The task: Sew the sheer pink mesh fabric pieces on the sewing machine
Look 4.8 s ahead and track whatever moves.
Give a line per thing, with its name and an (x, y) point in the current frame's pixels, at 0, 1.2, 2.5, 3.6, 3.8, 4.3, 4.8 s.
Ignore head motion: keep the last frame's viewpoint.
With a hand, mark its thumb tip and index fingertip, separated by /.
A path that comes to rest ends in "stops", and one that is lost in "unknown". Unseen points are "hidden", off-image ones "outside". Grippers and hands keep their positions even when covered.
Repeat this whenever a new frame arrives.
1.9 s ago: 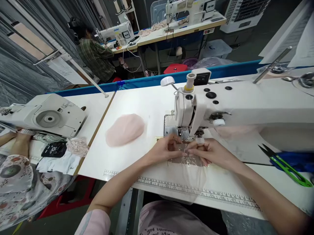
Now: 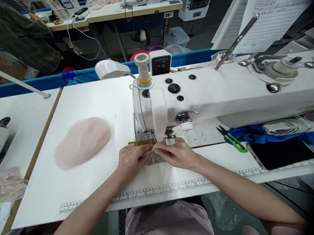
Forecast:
sheer pink mesh fabric piece: (158, 166) (163, 160) (158, 154) (160, 152) (159, 153) (156, 150) (154, 147)
left hand: (151, 149)/(153, 147) (152, 148)/(159, 142) (151, 146)/(156, 135) (151, 144)/(156, 134) (151, 146)/(155, 140) (145, 162)/(151, 167) (148, 151)/(155, 138)
right hand: (158, 150)/(154, 149) (158, 135)/(162, 141) (165, 136)/(165, 139) (164, 135)/(165, 138) (165, 137)/(167, 140) (168, 155)/(166, 159) (166, 146)/(159, 144)

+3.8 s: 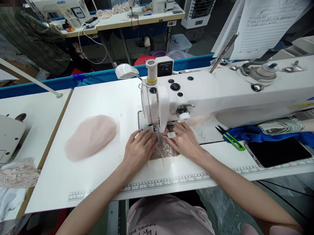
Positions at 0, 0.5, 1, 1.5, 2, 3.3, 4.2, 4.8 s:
sheer pink mesh fabric piece: (161, 148) (158, 145) (157, 143) (154, 139) (160, 144) (156, 140) (155, 137) (155, 132)
left hand: (154, 141)/(157, 136) (148, 157)/(153, 162) (151, 146)/(158, 135) (154, 138)/(146, 148) (152, 154)/(161, 148) (149, 141)/(157, 132) (153, 140)/(158, 137) (148, 131)/(154, 132)
right hand: (167, 134)/(169, 138) (169, 150)/(167, 153) (168, 141)/(161, 139) (164, 137)/(162, 137) (165, 151)/(162, 152) (166, 137)/(159, 139) (164, 134)/(161, 137) (163, 138)/(160, 140)

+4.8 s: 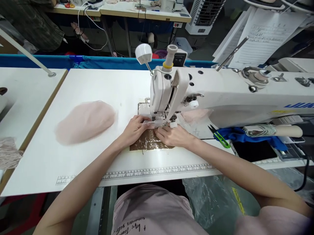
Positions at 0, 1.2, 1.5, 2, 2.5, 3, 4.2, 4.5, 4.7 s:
sheer pink mesh fabric piece: (155, 123) (155, 129) (156, 131) (156, 129) (154, 127) stops
left hand: (149, 121)/(154, 123) (151, 136)/(158, 130) (150, 138)/(158, 131) (150, 137)/(157, 130) (149, 132)/(158, 124) (148, 133)/(157, 128) (149, 128)/(156, 123) stops
right hand: (162, 130)/(159, 132) (161, 131)/(159, 132) (163, 132)/(160, 134) (163, 132)/(160, 135) (162, 128)/(157, 129) (163, 129)/(158, 130) (165, 124)/(161, 129) stops

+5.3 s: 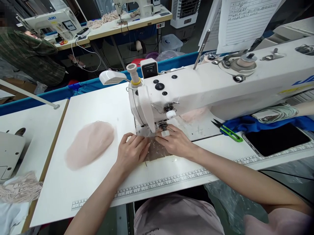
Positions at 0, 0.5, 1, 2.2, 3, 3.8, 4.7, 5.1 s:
left hand: (147, 142)/(150, 138) (150, 144)/(154, 136) (154, 145)/(155, 135) (157, 156)/(158, 142) (150, 143)/(155, 135) (148, 140)/(154, 137) (151, 149)/(157, 141) (150, 148)/(156, 140)
right hand: (162, 136)/(155, 139) (159, 136)/(157, 132) (157, 136)/(157, 134) (160, 141)/(156, 140) (160, 144)/(156, 145) (159, 136)/(159, 141) (160, 146)/(159, 149) (160, 146)/(159, 149)

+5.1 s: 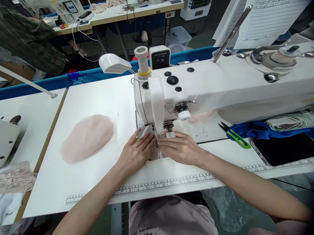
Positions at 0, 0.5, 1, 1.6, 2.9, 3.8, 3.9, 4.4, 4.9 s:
sheer pink mesh fabric piece: (156, 146) (155, 144) (154, 143) (153, 138) (153, 134) (153, 131) (153, 130) (148, 138) (152, 142)
right hand: (163, 147)/(160, 149) (162, 144)/(160, 147) (161, 144)/(158, 146) (161, 142)/(158, 143) (159, 139)/(155, 135) (162, 135)/(160, 132) (164, 133)/(162, 132) (166, 132)/(162, 132) (160, 137)/(161, 135)

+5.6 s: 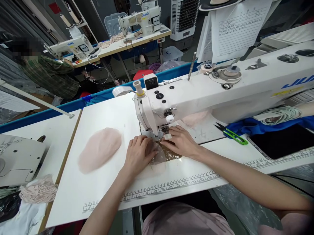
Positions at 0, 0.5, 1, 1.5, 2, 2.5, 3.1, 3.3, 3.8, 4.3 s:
sheer pink mesh fabric piece: (156, 151) (153, 154) (153, 153) (153, 159) (156, 154) (156, 153) (156, 154) (156, 154) (156, 157) (156, 161)
left hand: (155, 149)/(152, 141) (151, 141)/(149, 145) (155, 146)/(154, 147) (155, 152)/(154, 150) (157, 147)/(158, 146) (156, 148)/(159, 145) (156, 148)/(158, 145) (155, 148)/(156, 147) (159, 154)/(158, 147) (161, 159)/(164, 159)
right hand: (161, 142)/(164, 142) (159, 150)/(158, 153) (161, 153)/(160, 143) (159, 150)/(161, 146) (161, 147)/(161, 146) (161, 148)/(158, 147) (161, 148)/(157, 148) (161, 149)/(157, 148) (165, 156)/(161, 159) (167, 161)/(164, 163)

